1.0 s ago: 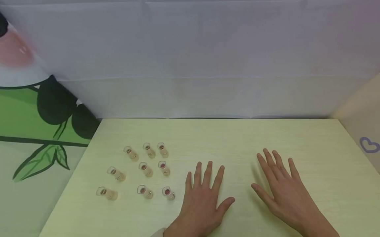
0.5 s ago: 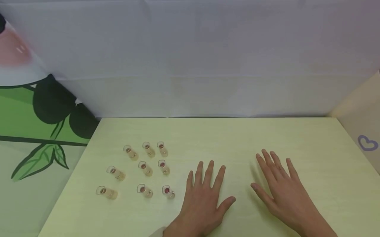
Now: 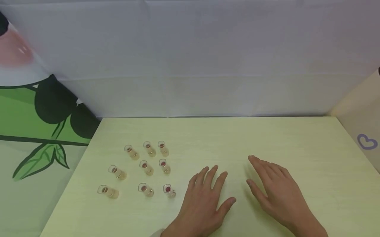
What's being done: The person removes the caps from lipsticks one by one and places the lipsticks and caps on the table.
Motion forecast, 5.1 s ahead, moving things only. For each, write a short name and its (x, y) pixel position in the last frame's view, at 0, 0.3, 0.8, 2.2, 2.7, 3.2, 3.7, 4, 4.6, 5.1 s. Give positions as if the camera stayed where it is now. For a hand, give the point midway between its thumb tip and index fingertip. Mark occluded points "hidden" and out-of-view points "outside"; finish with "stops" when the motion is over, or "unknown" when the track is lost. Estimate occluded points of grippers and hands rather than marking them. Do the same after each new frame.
red lipstick in gold tube: (171, 193) (171, 193) (171, 193) (171, 192) (186, 183) (205, 176) (210, 177) (211, 180) stops
clear lipstick cap: (169, 190) (169, 190) (169, 190) hidden hidden (201, 176) (205, 177) (206, 180) stops
left hand: (224, 184) (219, 187) (206, 186) (166, 189) (180, 182) (196, 177) (200, 178) (203, 179) stops
right hand: (243, 169) (236, 171) (221, 174) (211, 175) (210, 173) (208, 174) (207, 176) (204, 179) stops

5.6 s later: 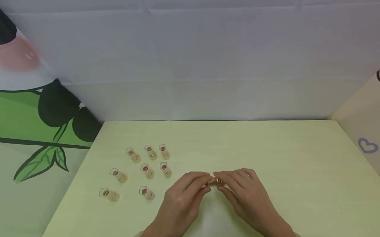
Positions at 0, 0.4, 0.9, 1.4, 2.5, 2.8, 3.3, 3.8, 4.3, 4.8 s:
red lipstick in gold tube: (217, 182) (217, 182) (218, 182) (218, 181) (239, 167) (240, 167) (242, 170) (242, 171) stops
right hand: (211, 181) (211, 182) (212, 182) (213, 181) (231, 170) (234, 169) (235, 171) (235, 172) (235, 174) (236, 176)

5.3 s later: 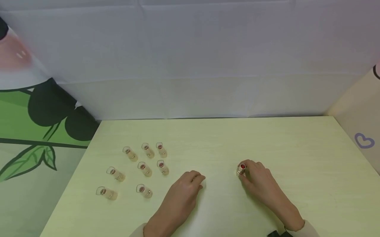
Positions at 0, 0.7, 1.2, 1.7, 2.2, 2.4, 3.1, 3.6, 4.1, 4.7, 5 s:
red lipstick in gold tube: (241, 169) (241, 170) (241, 170) (241, 171) (242, 172) (242, 171) (243, 170) (240, 183) stops
clear lipstick cap: (203, 183) (203, 185) (202, 186) (199, 191) (195, 197) stops
red lipstick in gold tube: (147, 193) (147, 193) (147, 193) (147, 193) (148, 193) (148, 193) (149, 193) (150, 195) (161, 187) (188, 189) (194, 193)
clear lipstick cap: (142, 190) (142, 190) (142, 190) (142, 190) hidden hidden hidden hidden (156, 187) (181, 191) (186, 195)
left hand: (197, 182) (196, 183) (196, 183) (197, 180) (167, 177) (153, 181) (144, 189) (147, 193) (157, 187) (180, 191) (186, 195)
right hand: (233, 173) (233, 173) (233, 173) (233, 173) (233, 173) (234, 173) (234, 173) (232, 184) (235, 179) (210, 187) (202, 190)

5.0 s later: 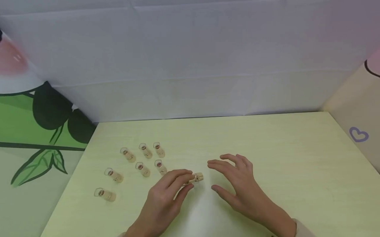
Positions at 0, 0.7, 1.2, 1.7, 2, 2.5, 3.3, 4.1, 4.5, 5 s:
red lipstick in gold tube: (197, 178) (206, 182) (208, 184) (209, 183) (208, 183) (212, 184) (217, 187) (226, 183) (228, 180) (229, 182)
clear lipstick cap: (189, 180) (198, 184) (200, 185) (199, 185) (197, 187) (198, 184) (187, 171) stops
left hand: (189, 181) (198, 185) (199, 187) (198, 186) (196, 187) (194, 186) (183, 171) stops
right hand: (204, 175) (202, 183) (200, 186) (203, 184) (203, 184) (206, 183) (213, 186) (220, 184) (221, 183) (223, 184)

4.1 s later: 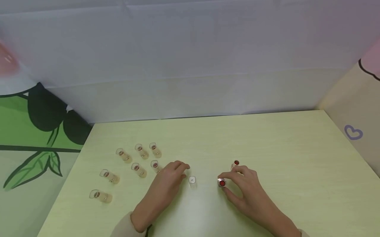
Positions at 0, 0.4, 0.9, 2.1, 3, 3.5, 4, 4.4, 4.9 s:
red lipstick in gold tube: (157, 169) (157, 169) (157, 169) hidden hidden (160, 163) (169, 160) (183, 168) (196, 178)
clear lipstick cap: (155, 165) (155, 165) (155, 165) hidden hidden hidden (164, 162) (178, 169) (191, 179)
left hand: (182, 171) (182, 172) (182, 170) (161, 165) (157, 165) (156, 160) (165, 161) (178, 170) (190, 181)
right hand: (216, 184) (218, 183) (219, 183) (221, 187) (222, 185) (223, 181) (221, 177) (210, 173) (203, 177)

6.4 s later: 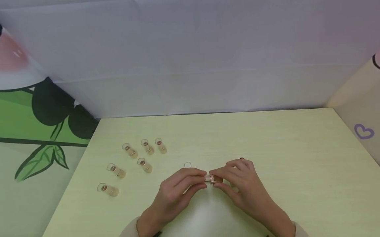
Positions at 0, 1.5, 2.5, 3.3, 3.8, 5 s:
red lipstick in gold tube: (213, 179) (216, 174) (218, 174) (217, 174) (220, 172) (249, 172)
clear lipstick cap: (205, 179) (192, 172) (187, 183) (189, 185) (189, 184) (191, 181)
left hand: (201, 183) (188, 175) (183, 184) (185, 185) (186, 184) (167, 162)
right hand: (206, 180) (211, 176) (213, 175) (212, 177) (213, 175) (241, 173)

